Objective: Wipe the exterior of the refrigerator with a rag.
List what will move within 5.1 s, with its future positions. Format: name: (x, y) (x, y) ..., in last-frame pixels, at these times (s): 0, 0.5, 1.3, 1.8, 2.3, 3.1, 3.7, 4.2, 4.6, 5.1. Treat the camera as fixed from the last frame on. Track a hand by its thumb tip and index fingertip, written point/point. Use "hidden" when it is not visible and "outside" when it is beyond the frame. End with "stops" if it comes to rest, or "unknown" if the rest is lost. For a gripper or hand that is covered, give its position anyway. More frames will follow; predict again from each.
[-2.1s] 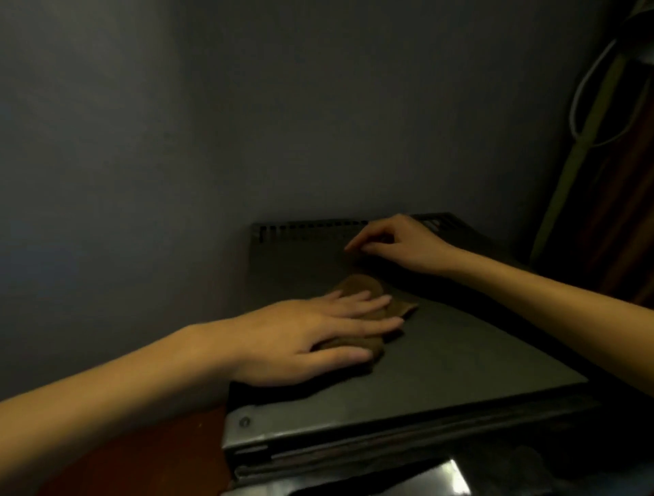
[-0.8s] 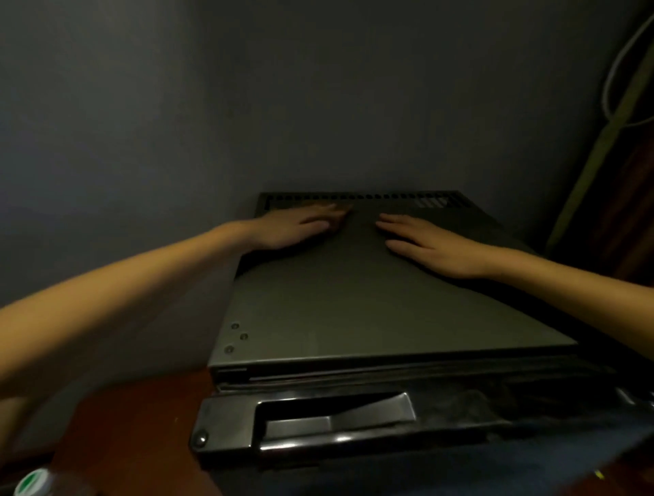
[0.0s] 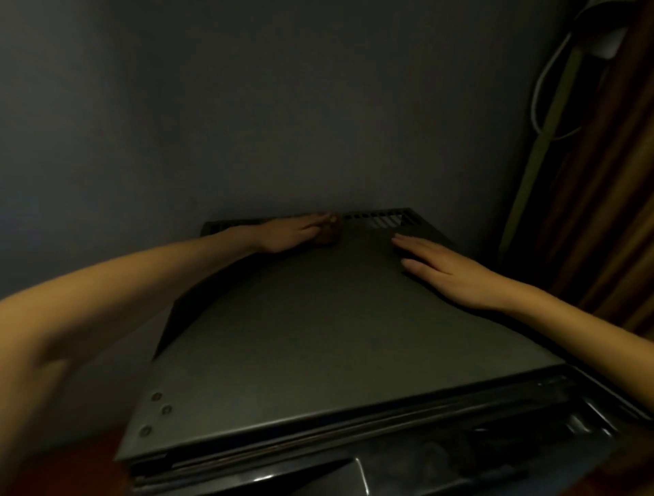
brown rag: (325, 231) (362, 264) (449, 244) (513, 310) (470, 283) (432, 229) (289, 229) (431, 409) (605, 397) (554, 433)
left hand: (315, 227)/(329, 210) (362, 272)/(384, 248) (461, 251)/(472, 235) (500, 311)/(527, 286) (462, 286)/(481, 269) (441, 233)/(449, 224) (281, 231)/(286, 223) (426, 422)/(433, 383) (614, 439)/(641, 377) outside/(625, 420)
right hand: (404, 263)/(392, 238) (425, 245)/(411, 229) (501, 248)/(474, 256) (525, 252)/(497, 255) (463, 247)/(446, 253) (449, 193)/(444, 194) (414, 183)/(407, 180) (333, 240)/(316, 232) (581, 240)/(539, 227) (637, 324)/(600, 302)

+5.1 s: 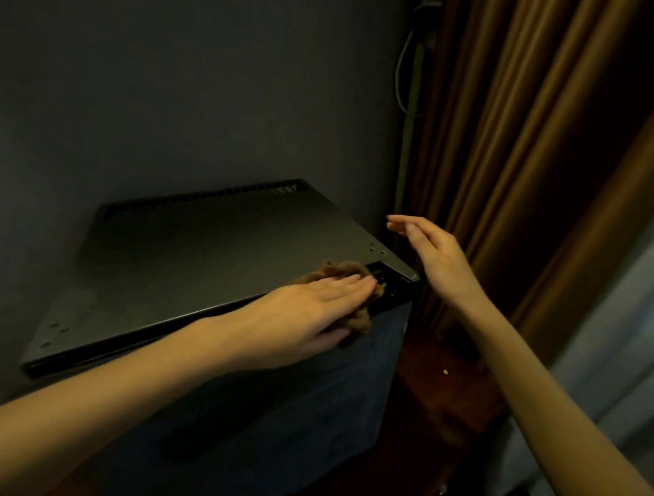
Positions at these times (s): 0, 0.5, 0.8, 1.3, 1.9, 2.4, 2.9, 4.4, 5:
brown rag: (345, 291) (352, 293) (371, 287) (353, 273) (347, 295) (342, 297) (111, 386) (108, 403) (10, 378)
left hand: (348, 328)/(380, 274) (347, 325)/(370, 279) (375, 312)/(383, 285) (362, 277)/(370, 261) (351, 296)/(369, 294) (340, 292)/(361, 288) (110, 388)/(134, 375) (97, 423)/outside (34, 456)/(6, 373)
right hand: (405, 225)/(387, 215) (393, 224)/(375, 215) (391, 221)/(373, 211) (404, 212)/(386, 204) (398, 224)/(383, 212) (357, 220)/(341, 209) (235, 258)/(210, 255) (82, 407)/(69, 398) outside

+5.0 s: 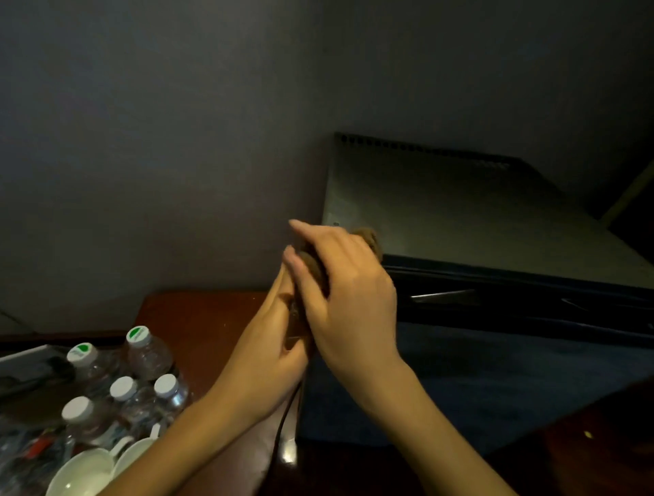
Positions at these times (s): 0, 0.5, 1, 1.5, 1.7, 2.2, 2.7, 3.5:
brown rag: (337, 256) (309, 243) (497, 287) (382, 254) (393, 262) (449, 229) (333, 162) (291, 198)
left hand: (332, 321)/(311, 249) (285, 322)/(307, 311) (351, 289)/(374, 215) (340, 262)/(338, 190) (333, 264)/(329, 195) (325, 269)/(304, 205) (266, 279)/(250, 229) (294, 218)/(282, 180)
right hand: (290, 258)/(288, 233) (250, 277)/(250, 273) (532, 283)/(516, 275) (373, 259)/(389, 274) (399, 263)/(407, 253) (416, 228)/(409, 202) (329, 163)/(323, 158) (319, 137)/(309, 149)

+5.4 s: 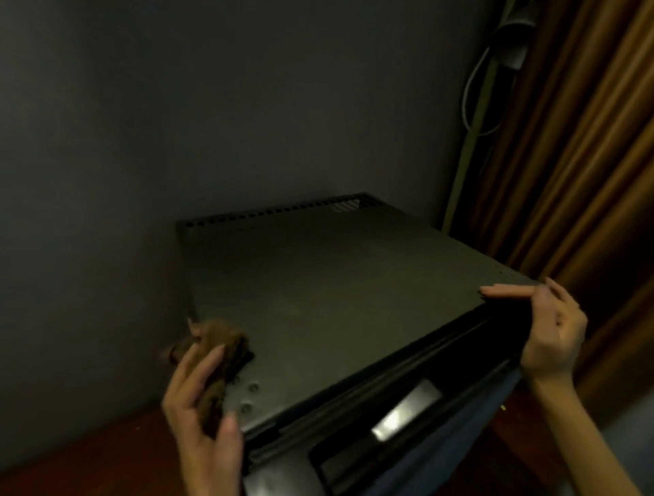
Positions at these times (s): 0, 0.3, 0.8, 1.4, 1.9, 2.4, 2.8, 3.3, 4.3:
brown rag: (215, 363) (388, 436) (435, 466) (493, 251) (332, 354) (287, 317) (374, 216) (213, 259) (285, 229)
dark gray mini refrigerator: (342, 348) (381, 360) (365, 368) stops
left hand: (243, 382)/(231, 329) (438, 447)/(433, 393) (446, 480)/(368, 381) (281, 279)/(278, 253) (235, 265)/(235, 227) (223, 271)/(198, 235) (223, 268)/(173, 250) (181, 272)/(183, 252) (197, 263)/(176, 238)
right hand: (546, 284)/(491, 287) (581, 252)/(537, 268) (445, 457)/(405, 361) (516, 263)/(502, 250) (374, 386)/(329, 344) (332, 325)/(302, 294) (376, 218)/(374, 203) (236, 262)/(215, 251) (294, 223)/(273, 221)

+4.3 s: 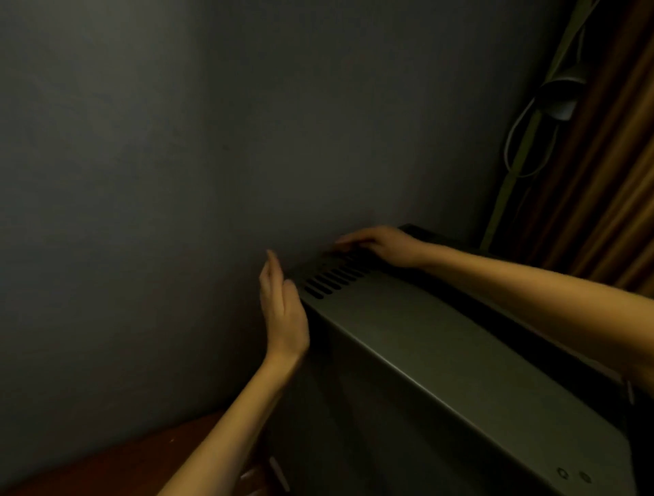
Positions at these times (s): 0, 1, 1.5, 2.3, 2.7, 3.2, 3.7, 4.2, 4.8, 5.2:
brown rag: (353, 252) (360, 271) (424, 236) (414, 217) (330, 257) (460, 364) outside outside outside outside
left hand: (284, 277)/(263, 252) (287, 281)/(268, 249) (286, 282)/(271, 250) (287, 282)/(269, 250) (286, 280)/(264, 252) (410, 383)/(403, 323) outside/(588, 479) outside/(580, 477) outside/(591, 484) outside
right hand: (362, 247)/(341, 243) (367, 276)/(344, 261) (433, 236)/(426, 235) (418, 212)/(410, 216) (349, 256)/(326, 249) (493, 372)/(460, 356) outside outside outside outside

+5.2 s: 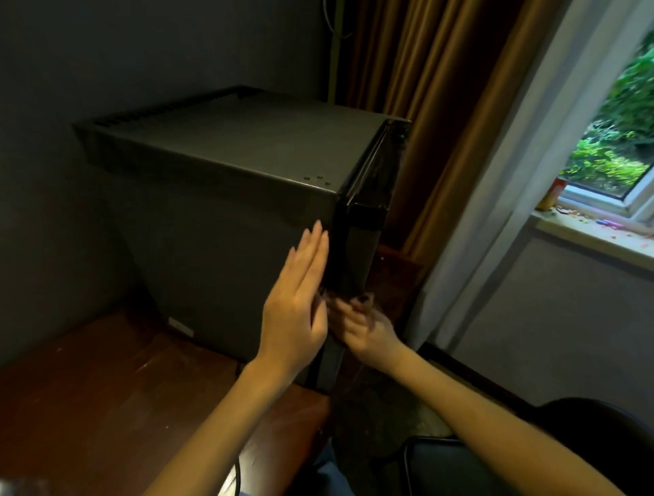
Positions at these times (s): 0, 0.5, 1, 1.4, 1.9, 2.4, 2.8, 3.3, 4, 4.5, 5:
brown rag: (349, 309) (329, 357) (317, 387) (346, 304) (308, 377) (293, 269) (251, 266) (326, 212) (289, 204) (285, 183) (157, 158)
left hand: (317, 289)/(320, 234) (311, 378)/(314, 372) (288, 408)/(289, 407) (321, 379)/(322, 371) (298, 378)/(309, 376) (283, 313)/(285, 299) (257, 273)/(253, 253) (356, 234)/(335, 187) (303, 222)/(305, 195) (302, 205)/(288, 169) (188, 177)/(165, 153)

